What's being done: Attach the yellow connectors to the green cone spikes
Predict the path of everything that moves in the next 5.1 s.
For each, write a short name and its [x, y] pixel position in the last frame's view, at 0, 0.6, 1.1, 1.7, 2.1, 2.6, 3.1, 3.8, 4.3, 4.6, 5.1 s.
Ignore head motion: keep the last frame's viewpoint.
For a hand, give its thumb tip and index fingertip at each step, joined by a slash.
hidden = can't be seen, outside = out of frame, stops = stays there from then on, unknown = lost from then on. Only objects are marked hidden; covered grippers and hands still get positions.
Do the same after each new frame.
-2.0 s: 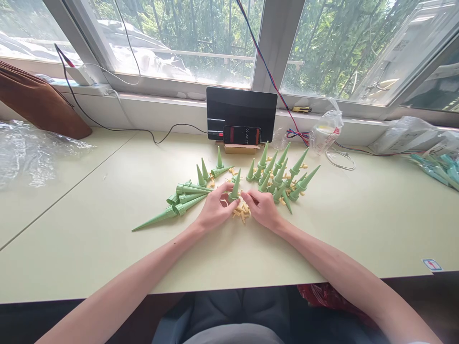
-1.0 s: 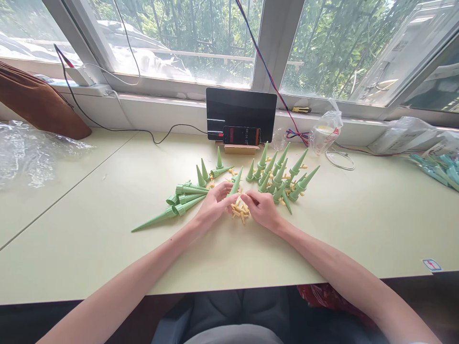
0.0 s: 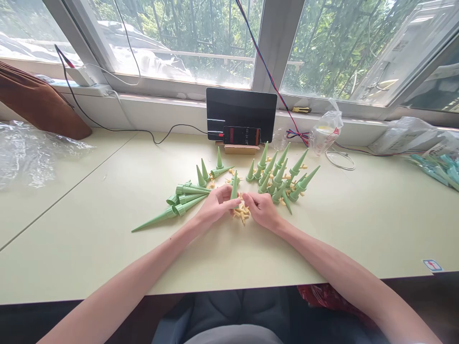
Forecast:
green cone spike: [235, 188] [234, 190] [237, 193] [238, 196] [239, 197] [241, 203] [235, 191] [236, 194] stops
yellow connector: [240, 197] [241, 200] [243, 202] [244, 202] [246, 203] [248, 203] [242, 199] [243, 200] stops
left hand: [244, 201]/[243, 198] [244, 201]/[243, 199] [247, 205]/[245, 203] [249, 209]/[249, 203] [250, 208]/[252, 204] [246, 208]/[248, 207] [245, 201]/[243, 199] [247, 204]/[246, 202] [250, 205]/[248, 205] stops
right hand: [244, 195]/[251, 210] [248, 192]/[244, 193] [246, 195]/[243, 189] [246, 196]/[242, 192] [249, 194]/[244, 192] [250, 192]/[246, 191] [251, 190]/[245, 194] [247, 195]/[252, 211] stops

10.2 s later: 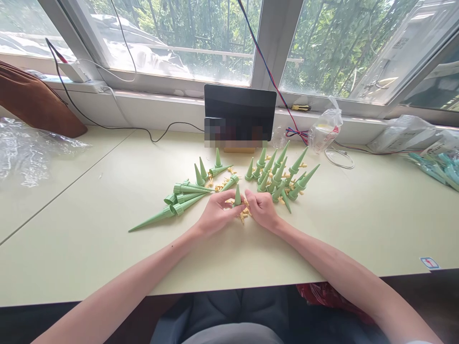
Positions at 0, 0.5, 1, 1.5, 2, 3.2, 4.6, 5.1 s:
green cone spike: [237, 197] [237, 197] [238, 198] [240, 206] [244, 209] [240, 198] [241, 182] [250, 177]
yellow connector: [245, 201] [244, 201] [245, 201] hidden hidden [248, 199] [245, 183] hidden
left hand: [248, 207]/[243, 209] [249, 208]/[247, 204] [250, 210]/[249, 207] [246, 208]/[250, 207] [241, 206]/[251, 206] [242, 201]/[248, 196] [243, 189]/[235, 192] [253, 181]/[247, 184]
right hand: [247, 192]/[256, 210] [248, 193]/[256, 210] [248, 194]/[257, 211] [248, 192]/[258, 210] [248, 191]/[251, 214] [251, 187]/[258, 208] [233, 207]/[246, 219] [235, 205]/[243, 218]

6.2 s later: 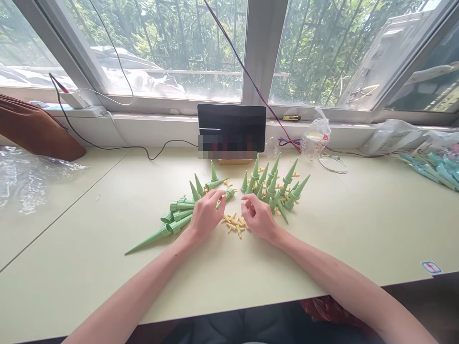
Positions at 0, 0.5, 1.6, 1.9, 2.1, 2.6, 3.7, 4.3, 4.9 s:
left hand: [223, 198]/[228, 197] [234, 211]/[235, 215] [224, 202]/[222, 202] [223, 203]/[220, 205] [223, 203]/[219, 205] [221, 203]/[218, 206] [226, 195]/[227, 197] [228, 194]/[226, 188] [238, 203]/[238, 199]
right hand: [243, 206]/[241, 202] [244, 206]/[240, 205] [245, 206]/[239, 200] [244, 207]/[239, 202] [244, 207]/[238, 202] [243, 207]/[238, 203] [245, 205]/[240, 192] [238, 208]/[236, 196] [234, 211]/[236, 197]

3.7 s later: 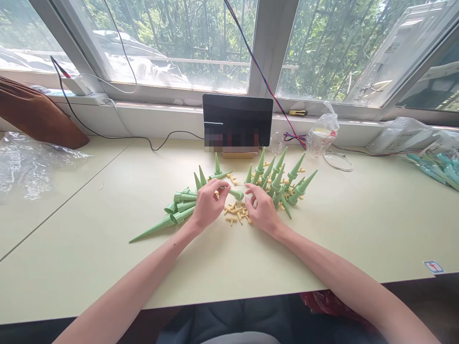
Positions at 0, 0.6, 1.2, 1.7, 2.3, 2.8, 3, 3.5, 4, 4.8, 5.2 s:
green cone spike: [236, 194] [240, 193] [236, 191] [226, 185] [224, 184] [228, 187] stops
left hand: [229, 188]/[231, 190] [232, 187]/[229, 181] [242, 196]/[242, 192] [234, 185]/[227, 192] [228, 182]/[231, 185] [230, 183]/[235, 186] [232, 184]/[235, 186] [232, 184]/[232, 186] [232, 184]/[233, 189] stops
right hand: [248, 199]/[244, 186] [241, 202]/[239, 190] [237, 204]/[239, 190] [248, 197]/[244, 190] [246, 201]/[246, 193] [246, 202]/[244, 196] [246, 201]/[244, 196] [246, 202]/[244, 196] [247, 201]/[244, 195] [250, 198]/[245, 195] [250, 196]/[244, 193]

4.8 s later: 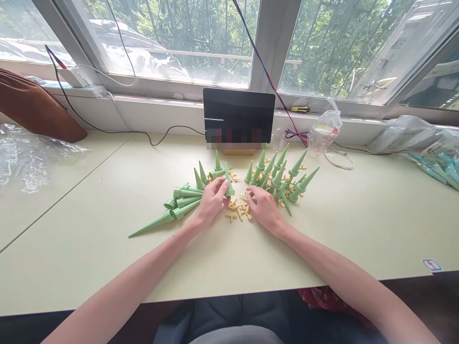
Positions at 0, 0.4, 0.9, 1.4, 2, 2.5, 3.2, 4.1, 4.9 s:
green cone spike: [229, 184] [230, 184] [234, 186] [234, 186] [236, 188] stops
left hand: [233, 181]/[233, 185] [235, 182]/[236, 185] [239, 185]/[239, 189] [239, 185]/[238, 190] [241, 188]/[239, 191] [240, 187]/[238, 193] [241, 188]/[241, 190] [244, 197]/[242, 184] [241, 197]/[243, 185]

